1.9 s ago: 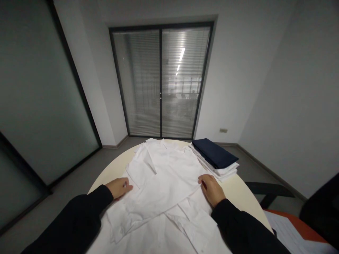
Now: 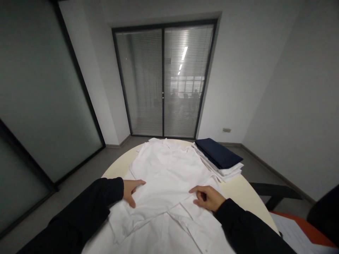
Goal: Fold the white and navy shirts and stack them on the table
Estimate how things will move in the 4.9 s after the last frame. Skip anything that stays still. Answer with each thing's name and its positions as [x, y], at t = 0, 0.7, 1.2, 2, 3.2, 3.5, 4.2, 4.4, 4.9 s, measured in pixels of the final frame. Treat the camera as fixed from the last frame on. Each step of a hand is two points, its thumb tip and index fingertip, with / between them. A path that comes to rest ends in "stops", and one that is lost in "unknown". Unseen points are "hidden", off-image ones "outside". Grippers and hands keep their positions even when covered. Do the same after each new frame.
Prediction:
white long-sleeved shirt: [165, 198] [164, 199] [166, 197] [165, 197] [165, 197] [167, 193] [173, 181] stops
left hand: [133, 209]/[144, 185] [142, 194]/[148, 175] unknown
right hand: [195, 202]/[190, 194] [210, 183]/[212, 184] [207, 182]/[202, 176] [206, 176]/[205, 173] [201, 173]/[193, 164] [207, 175]/[201, 171] [206, 173]/[199, 164] [206, 172]/[200, 164] [202, 173]/[195, 161]

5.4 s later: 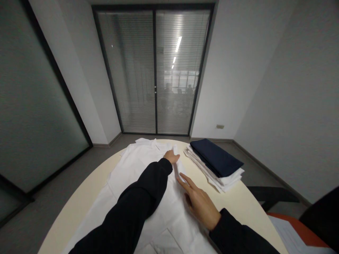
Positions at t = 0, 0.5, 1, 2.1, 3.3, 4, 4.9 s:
white long-sleeved shirt: [155, 202] [153, 208] [150, 218] [150, 216] [144, 228] [145, 231] [143, 221]
left hand: [180, 155]/[177, 155] [175, 159]/[168, 157] [166, 167]/[171, 163] [173, 166]/[172, 161] [164, 184]/[166, 176] [166, 194]/[168, 181] [123, 173]/[119, 168]
right hand: [193, 198]/[177, 178] [205, 218]/[208, 220] outside/[185, 237] outside outside outside outside/[159, 224]

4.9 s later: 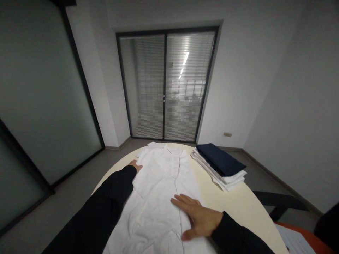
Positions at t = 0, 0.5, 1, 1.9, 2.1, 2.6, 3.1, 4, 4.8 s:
white long-sleeved shirt: [159, 200] [161, 199] [165, 200] [165, 204] [165, 206] [167, 208] [169, 207] [169, 207] [170, 203]
left hand: [141, 166]/[137, 162] [147, 163]/[150, 154] unknown
right hand: [184, 241]/[172, 199] [174, 215]/[169, 196] [175, 216]/[169, 196] [174, 215]/[168, 198] [174, 215]/[168, 198] outside/[136, 252] outside outside unknown

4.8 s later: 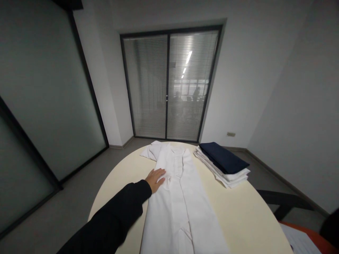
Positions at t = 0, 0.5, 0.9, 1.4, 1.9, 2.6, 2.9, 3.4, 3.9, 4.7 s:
left hand: [163, 178]/[165, 172] [157, 172]/[155, 165] [157, 174]/[158, 166] [156, 173]/[159, 169] [157, 172]/[160, 172] [160, 176]/[162, 174] [161, 176]/[164, 174] [170, 182]/[173, 180] [179, 177]/[178, 177] [181, 177]/[183, 175]

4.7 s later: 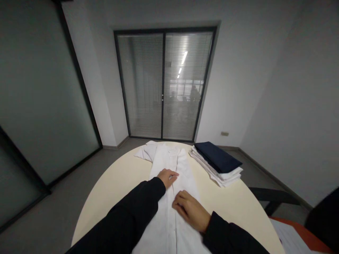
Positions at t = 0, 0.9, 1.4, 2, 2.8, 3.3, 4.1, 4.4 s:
white long-sleeved shirt: [169, 198] [170, 197] [171, 195] [171, 191] [172, 191] [174, 211] [182, 199] [182, 205]
left hand: [175, 178]/[178, 175] [170, 174]/[171, 169] [157, 164]/[156, 159] [159, 166]/[161, 164] [165, 162]/[164, 159] [158, 208]/[167, 188] [168, 184]/[169, 179] unknown
right hand: [176, 206]/[173, 210] [175, 219]/[169, 200] [184, 180]/[182, 172] [185, 167]/[183, 160] [187, 168]/[186, 155] [195, 215]/[183, 205] [197, 182]/[190, 181] [202, 190]/[199, 190]

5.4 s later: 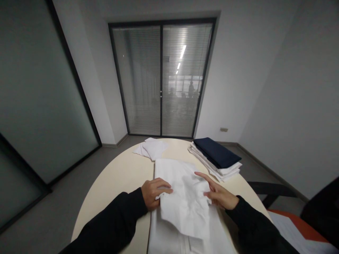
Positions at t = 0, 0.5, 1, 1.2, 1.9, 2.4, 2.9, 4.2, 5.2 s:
left hand: [165, 198]/[173, 193] [174, 214]/[180, 209] [164, 209]/[173, 199] [161, 202]/[169, 196] [162, 195]/[168, 189] [164, 200]/[169, 193] [169, 196]/[170, 188] [178, 198]/[183, 195] [190, 208]/[190, 188]
right hand: [204, 198]/[195, 177] [203, 207]/[199, 200] [205, 230]/[194, 199] [198, 229]/[193, 213] [199, 217]/[190, 209] [204, 195]/[192, 193] [200, 205]/[194, 188] [201, 216]/[194, 179] [199, 204]/[198, 199]

